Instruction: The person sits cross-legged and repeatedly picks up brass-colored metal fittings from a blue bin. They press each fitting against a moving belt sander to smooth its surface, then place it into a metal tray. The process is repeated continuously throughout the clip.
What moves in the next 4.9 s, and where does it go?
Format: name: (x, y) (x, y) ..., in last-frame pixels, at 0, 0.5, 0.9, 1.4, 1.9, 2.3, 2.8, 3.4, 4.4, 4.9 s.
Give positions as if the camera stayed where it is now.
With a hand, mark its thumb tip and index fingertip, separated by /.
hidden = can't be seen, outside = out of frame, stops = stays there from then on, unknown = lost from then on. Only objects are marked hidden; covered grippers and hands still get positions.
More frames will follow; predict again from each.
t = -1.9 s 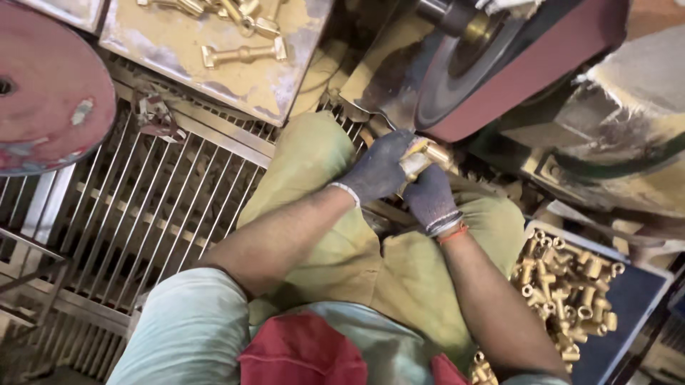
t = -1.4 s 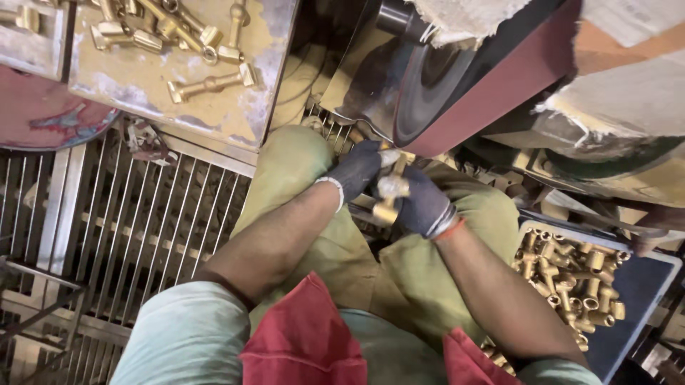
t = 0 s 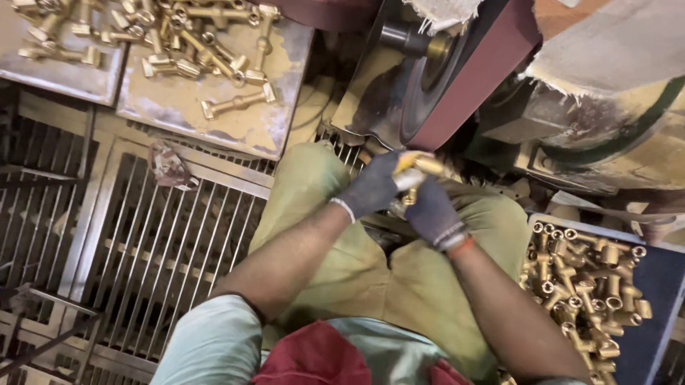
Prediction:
brass pipe fitting: (414, 188) (400, 180) (402, 180) (406, 182) (397, 175) (403, 178) (404, 178) (422, 174) (398, 180) (407, 176)
left hand: (420, 176)/(432, 160) (405, 156)/(410, 156) (405, 155)/(406, 154) (404, 162)/(406, 147) (394, 151)/(399, 155) (407, 153)/(412, 148) (402, 152)/(408, 152) (429, 173)/(427, 145) (399, 153)/(403, 151) (407, 159)/(407, 147)
right hand: (402, 202)/(406, 183) (386, 186)/(378, 167) (386, 190)/(385, 175) (390, 197)/(394, 174) (387, 193)/(379, 182) (381, 190)/(385, 168) (390, 193)/(387, 186) (405, 182)/(401, 168) (386, 190)/(383, 175) (386, 189)/(388, 170)

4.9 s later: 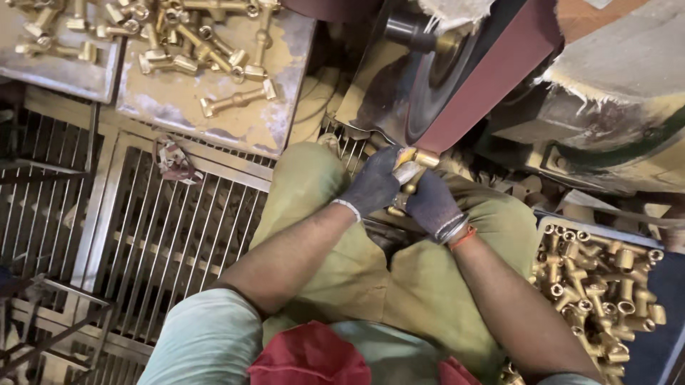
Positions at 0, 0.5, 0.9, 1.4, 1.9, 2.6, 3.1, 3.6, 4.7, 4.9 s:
brass pipe fitting: (412, 184) (403, 189) (418, 182) (408, 189) (412, 190) (432, 224) (470, 317) (468, 163) (450, 158) (481, 201)
left hand: (412, 167)/(412, 154) (403, 164)/(406, 164) (414, 171)/(412, 161) (403, 167)/(408, 167) (410, 173)/(409, 160) (424, 220)/(434, 192) (423, 295)/(448, 251) (425, 179)/(428, 170) (424, 160)/(428, 159) (425, 215)/(428, 184)
right hand: (391, 198)/(393, 178) (397, 189)/(388, 177) (410, 199)/(401, 186) (398, 207)/(393, 194) (395, 207)/(393, 188) (412, 241)/(402, 215) (452, 297)/(433, 288) (462, 151)/(448, 159) (463, 144)/(449, 149) (486, 202)/(462, 193)

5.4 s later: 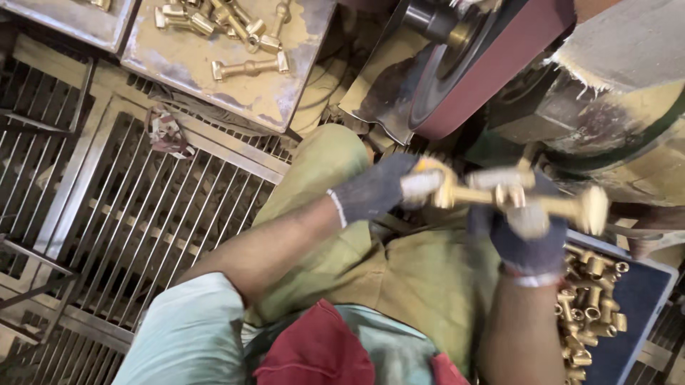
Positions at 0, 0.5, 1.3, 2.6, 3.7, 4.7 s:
brass pipe fitting: (511, 198) (460, 149) (456, 165) (444, 193) (502, 166) (455, 167)
left hand: (443, 186)/(447, 191) (427, 144)/(426, 147) (429, 153)/(432, 148) (453, 207)/(468, 170) (443, 174)/(450, 150) (430, 154)/(431, 150)
right hand: (511, 192)/(488, 187) (469, 126)/(453, 138) (477, 150)/(461, 153) (418, 209)/(420, 185) (479, 161)/(481, 156) (477, 146)/(455, 145)

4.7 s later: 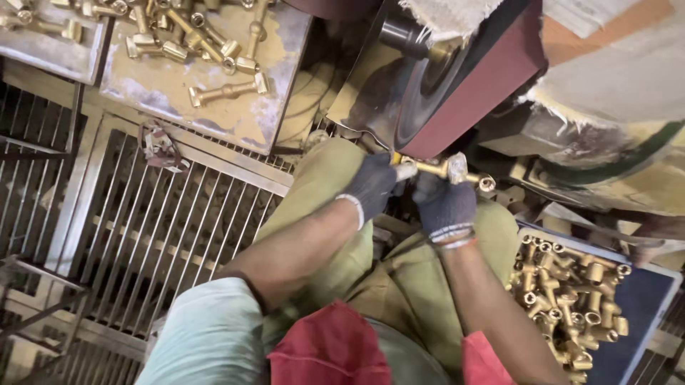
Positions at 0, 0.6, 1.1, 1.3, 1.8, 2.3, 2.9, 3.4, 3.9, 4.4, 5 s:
brass pipe fitting: (446, 173) (513, 263) (449, 158) (443, 156) (442, 172) (446, 236) (199, 18) stops
brass pipe fitting: hidden hidden hidden hidden hidden hidden hidden hidden hidden (519, 361) (420, 193)
left hand: (416, 168)/(417, 163) (436, 238)/(442, 227) (413, 164)/(414, 165) (411, 158)/(412, 159) (414, 160)/(416, 158) (390, 205)/(411, 190) (248, 82)/(268, 86) (305, 163)/(315, 137) (331, 153)/(335, 136) (459, 310)/(485, 258) (420, 199)/(429, 167)
right hand: (462, 157)/(440, 156) (499, 244)/(480, 221) (453, 141)/(446, 156) (447, 142)/(438, 148) (447, 149)/(437, 151) (427, 247)/(423, 209) (480, 252)/(487, 240) (533, 320)/(540, 313) (619, 370)/(627, 354) (489, 375)/(497, 337) (402, 207)/(403, 189)

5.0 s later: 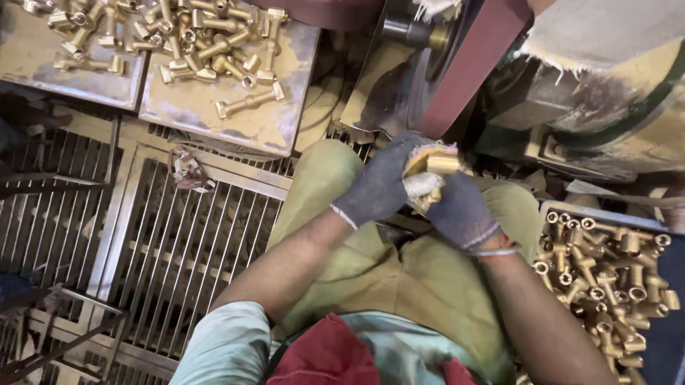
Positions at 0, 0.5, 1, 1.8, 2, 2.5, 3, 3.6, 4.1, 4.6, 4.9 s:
brass pipe fitting: (433, 182) (408, 182) (417, 177) (409, 173) (407, 175) (407, 184) (407, 178) (413, 166) (435, 248) (420, 167) (405, 179)
left hand: (435, 185)/(440, 155) (417, 157)/(419, 155) (416, 157)/(419, 143) (404, 151)/(410, 155) (407, 147)/(412, 144) (417, 158)/(423, 152) (408, 151)/(412, 153) (408, 149)/(416, 151) (436, 227)/(454, 193) (424, 152)/(428, 140) (407, 152)/(410, 150)
right hand: (417, 198)/(417, 181) (394, 191)/(396, 175) (404, 194)/(406, 176) (404, 189)/(394, 181) (399, 185)/(396, 176) (391, 189)/(393, 166) (394, 185)/(390, 181) (399, 174)/(394, 172) (423, 248)/(405, 214) (406, 183)/(405, 168) (392, 184)/(385, 169)

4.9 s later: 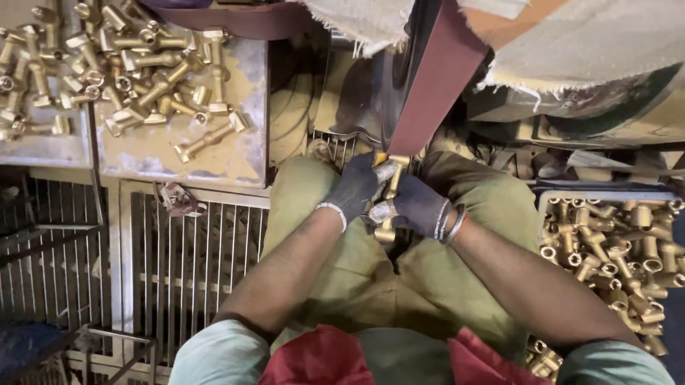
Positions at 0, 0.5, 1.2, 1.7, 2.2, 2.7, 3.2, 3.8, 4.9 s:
brass pipe fitting: (391, 198) (390, 192) (382, 197) (389, 195) (398, 200) (401, 184) (412, 241) (456, 176) (437, 176)
left hand: (391, 166)/(394, 162) (389, 161)/(389, 157) (384, 163)/(386, 164) (383, 167)/(382, 160) (390, 170)/(394, 165) (389, 164)/(397, 166) (392, 250)/(415, 213) (406, 204)/(407, 175) (400, 180)/(400, 164)
right hand: (376, 212)/(368, 195) (382, 208)/(380, 193) (377, 206)/(372, 200) (387, 219)/(384, 202) (390, 216)/(381, 198) (387, 204)/(382, 196) (407, 264)/(406, 242) (430, 189)/(422, 180) (429, 170)/(426, 167)

